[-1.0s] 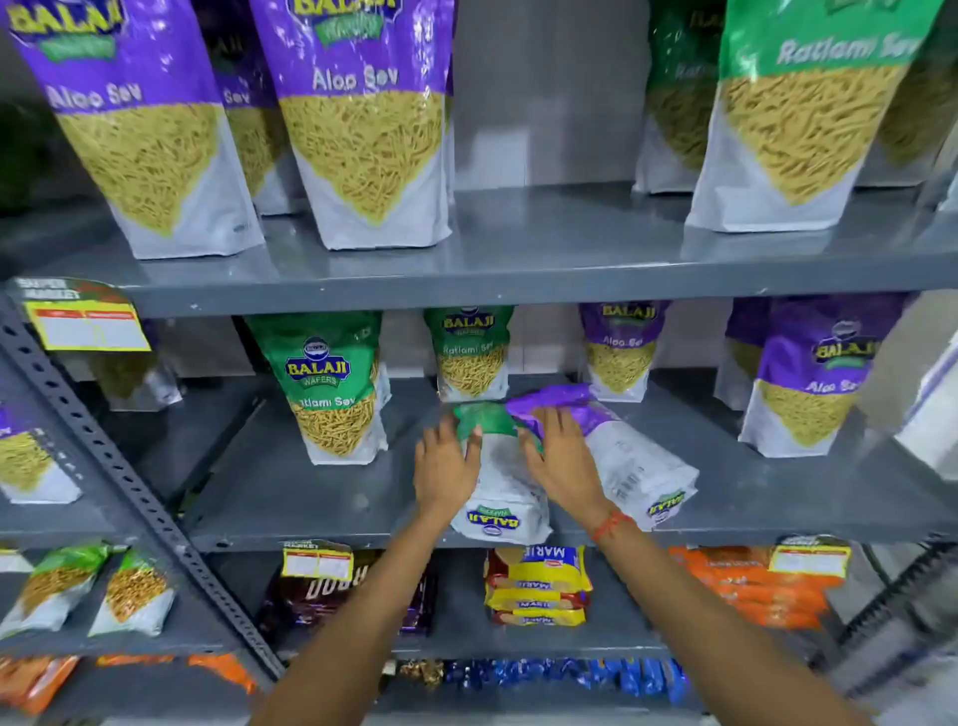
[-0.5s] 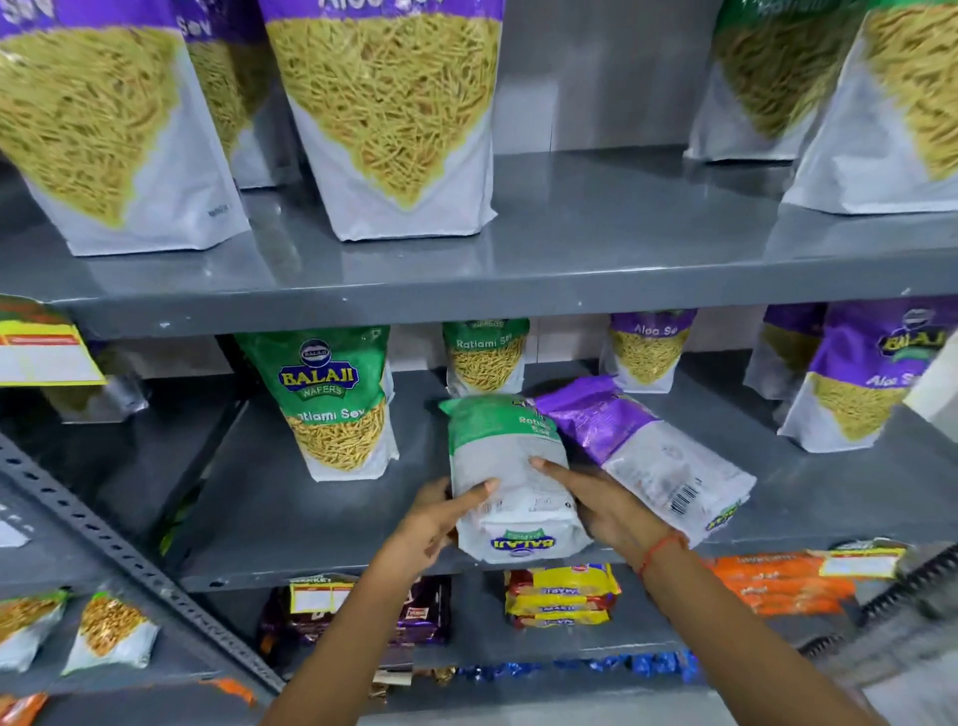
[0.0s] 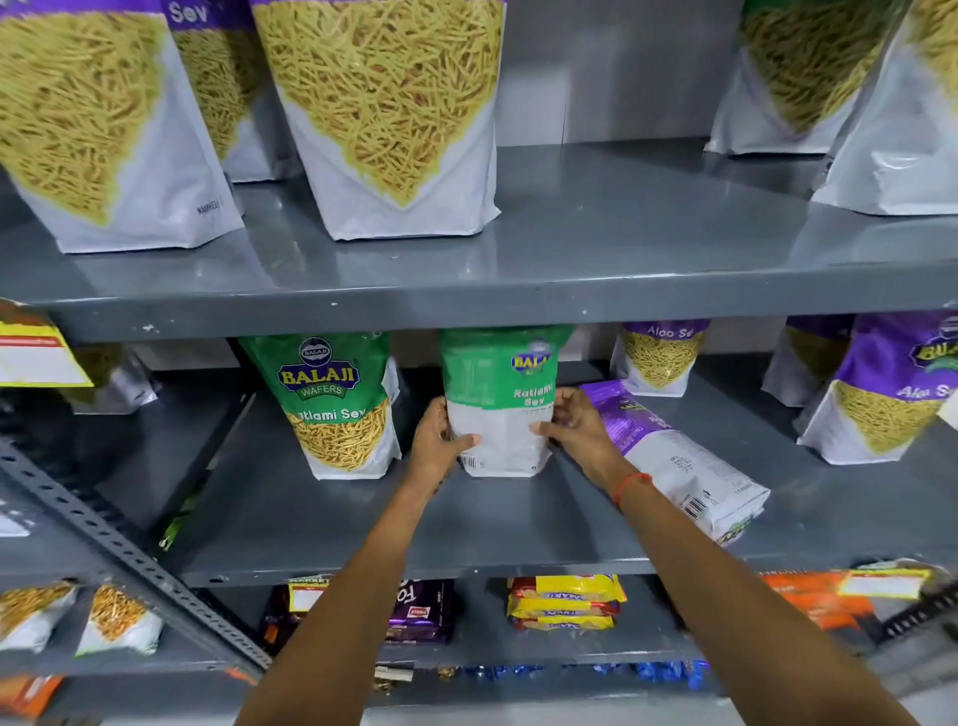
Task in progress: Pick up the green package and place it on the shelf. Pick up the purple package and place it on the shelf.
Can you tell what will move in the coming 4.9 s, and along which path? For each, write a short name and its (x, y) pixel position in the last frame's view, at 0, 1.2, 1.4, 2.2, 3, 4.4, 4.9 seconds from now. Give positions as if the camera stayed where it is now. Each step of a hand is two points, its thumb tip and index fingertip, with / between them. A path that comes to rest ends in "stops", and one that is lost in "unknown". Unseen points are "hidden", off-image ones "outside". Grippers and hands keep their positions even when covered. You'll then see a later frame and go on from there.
purple Balaji Aloo Sev pouch: (675, 461) (675, 461) (675, 461) (675, 461) (687, 433) (692, 401) (701, 384)
left hand: (484, 446)/(461, 407) (464, 428)/(455, 427) (445, 416)/(446, 419) (445, 425)/(435, 417) (687, 443)/(665, 436) (650, 415)/(657, 396) (794, 424)/(795, 373)
right hand: (535, 429)/(548, 402) (541, 358)/(509, 372) (539, 383)/(524, 387) (574, 408)/(573, 398) (737, 459)/(721, 451) (737, 394)/(724, 383) (840, 396)/(855, 366)

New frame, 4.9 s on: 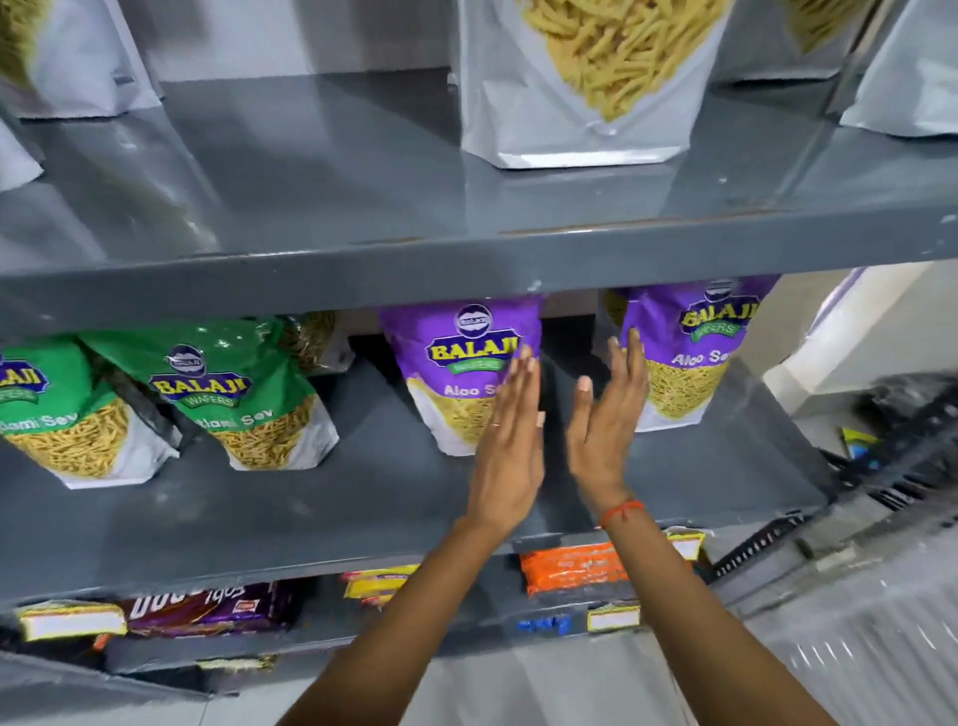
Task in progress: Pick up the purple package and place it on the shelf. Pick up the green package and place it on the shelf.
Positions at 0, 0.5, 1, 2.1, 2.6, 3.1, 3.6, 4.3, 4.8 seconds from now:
green Balaji Ratlami Sev pouch: (225, 394) (225, 394) (225, 394) (225, 394) (225, 394) (225, 394) (257, 389) (192, 487) (192, 487)
purple Balaji Aloo Sev pouch: (465, 371) (465, 371) (465, 371) (489, 398) (506, 424) (520, 435) stops
purple Balaji Aloo Sev pouch: (692, 349) (669, 340) (724, 391) (776, 400) (776, 400) (776, 400) (776, 400) (776, 400) hidden
left hand: (537, 406)/(528, 351) (671, 433)/(645, 396) (727, 503)/(696, 454) (483, 501)/(448, 450) (504, 538)/(458, 479) (209, 472)/(139, 441) (240, 470)/(234, 444) (149, 559)/(103, 497) (13, 473)/outside
right hand: (591, 372)/(615, 336) (730, 384)/(722, 363) (805, 462)/(794, 423) (525, 466)/(527, 437) (555, 488)/(548, 471) (303, 456)/(320, 404) (274, 468)/(307, 421) (239, 536)/(288, 478) (46, 463)/(112, 419)

